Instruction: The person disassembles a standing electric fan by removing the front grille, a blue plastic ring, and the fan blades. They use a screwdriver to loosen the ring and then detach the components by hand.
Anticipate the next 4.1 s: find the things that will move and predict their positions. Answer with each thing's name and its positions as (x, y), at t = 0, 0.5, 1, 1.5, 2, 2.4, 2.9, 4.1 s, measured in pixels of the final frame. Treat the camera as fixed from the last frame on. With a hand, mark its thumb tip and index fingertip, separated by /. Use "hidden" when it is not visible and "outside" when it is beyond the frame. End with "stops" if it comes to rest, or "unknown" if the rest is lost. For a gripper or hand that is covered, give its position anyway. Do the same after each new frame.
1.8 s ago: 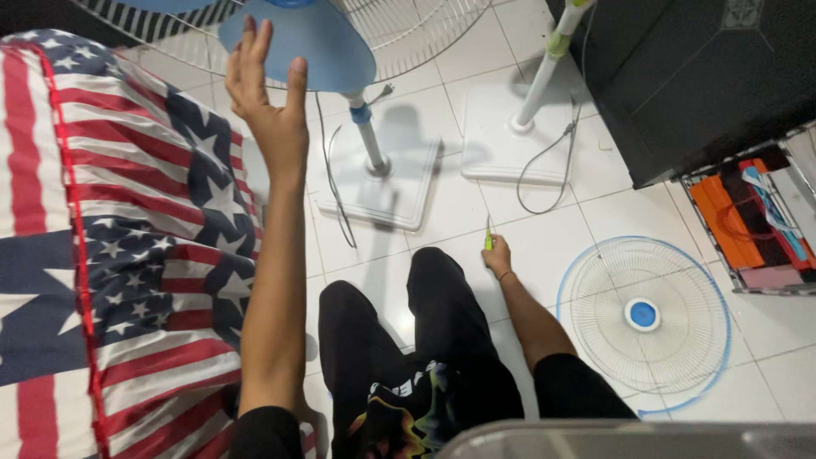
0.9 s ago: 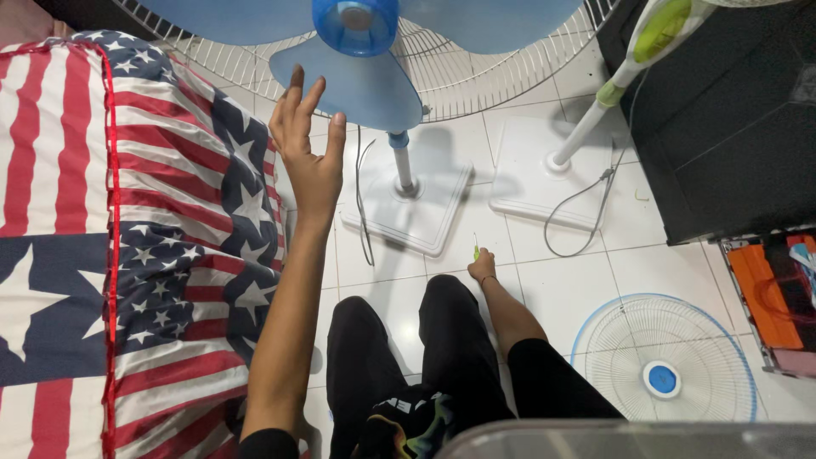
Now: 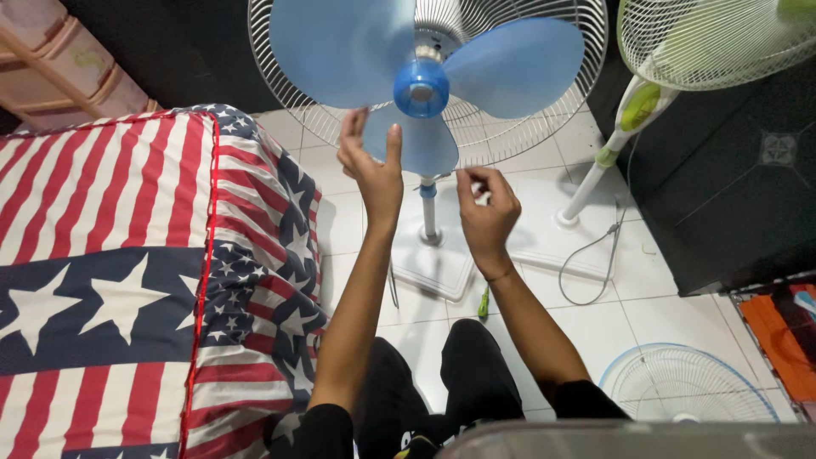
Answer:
blue three-blade fan propeller: (421, 87) (421, 87) (410, 78) (408, 79) (415, 70) (411, 72) (423, 62) (428, 64)
left hand: (394, 129)/(348, 112) (325, 79)/(244, 73) (236, 84)/(262, 63) (216, 87)/(247, 80) (223, 89)/(248, 79) (352, 114)/(325, 96) (416, 96)/(394, 85) (413, 95)/(400, 81)
right hand: (460, 173)/(467, 174) (448, 113)/(474, 108) (585, 84)/(569, 60) (598, 42)/(558, 47) (609, 38)/(588, 22) (455, 106)/(472, 100) (420, 84)/(426, 57) (430, 89)/(425, 61)

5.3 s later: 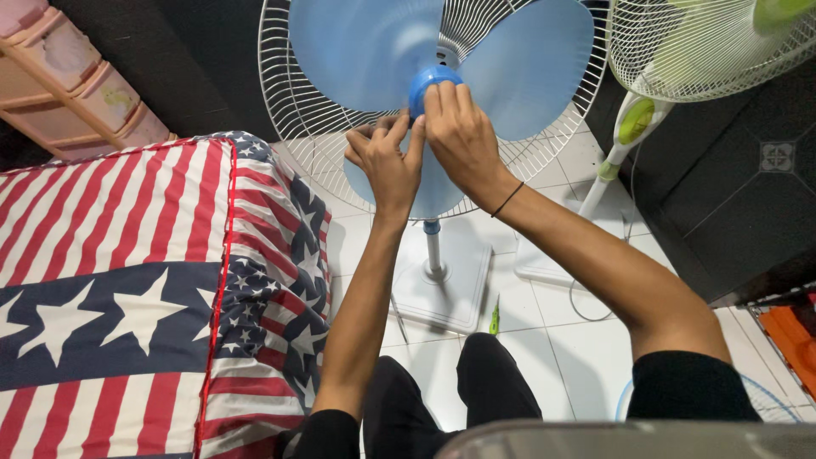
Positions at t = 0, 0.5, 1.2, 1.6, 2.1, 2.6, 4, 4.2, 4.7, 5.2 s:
left hand: (425, 123)/(411, 112) (427, 122)/(414, 112) (431, 119)/(418, 109) (428, 120)/(415, 110) (430, 119)/(416, 108) (431, 119)/(417, 108) (434, 130)/(426, 113) (434, 135)/(424, 116) (322, 130)/(291, 122) (300, 158)/(308, 149)
right hand: (430, 115)/(436, 102) (434, 109)/(445, 99) (433, 101)/(452, 98) (433, 105)/(447, 100) (446, 109)/(444, 87) (444, 112)/(443, 96) (440, 106)/(466, 95) (439, 109)/(463, 95) (438, 104)/(454, 80) (452, 105)/(454, 76)

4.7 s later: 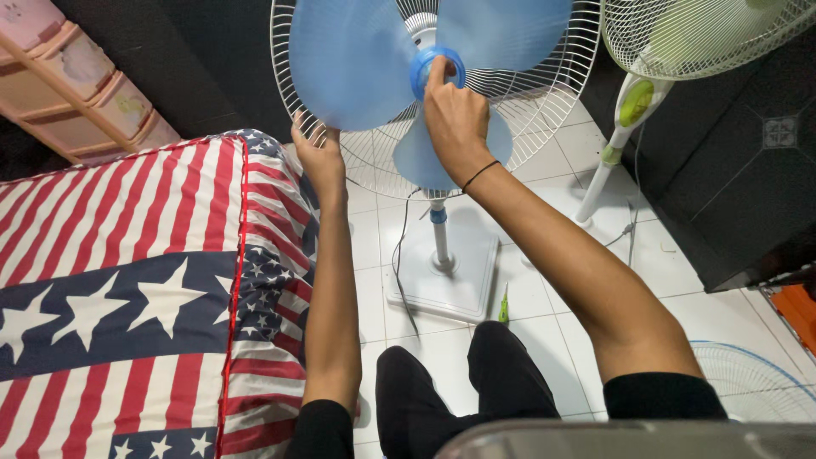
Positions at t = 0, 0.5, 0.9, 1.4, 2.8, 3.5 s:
left hand: (328, 117)/(299, 111) (309, 144)/(315, 137) (350, 128)/(361, 135) (356, 134)/(364, 140) (368, 141)/(372, 149) (357, 141)/(307, 140)
right hand: (438, 87)/(453, 63) (452, 88)/(453, 59) (453, 86)/(459, 58) (452, 80)/(460, 65) (444, 73)/(465, 70) (492, 74)/(506, 60)

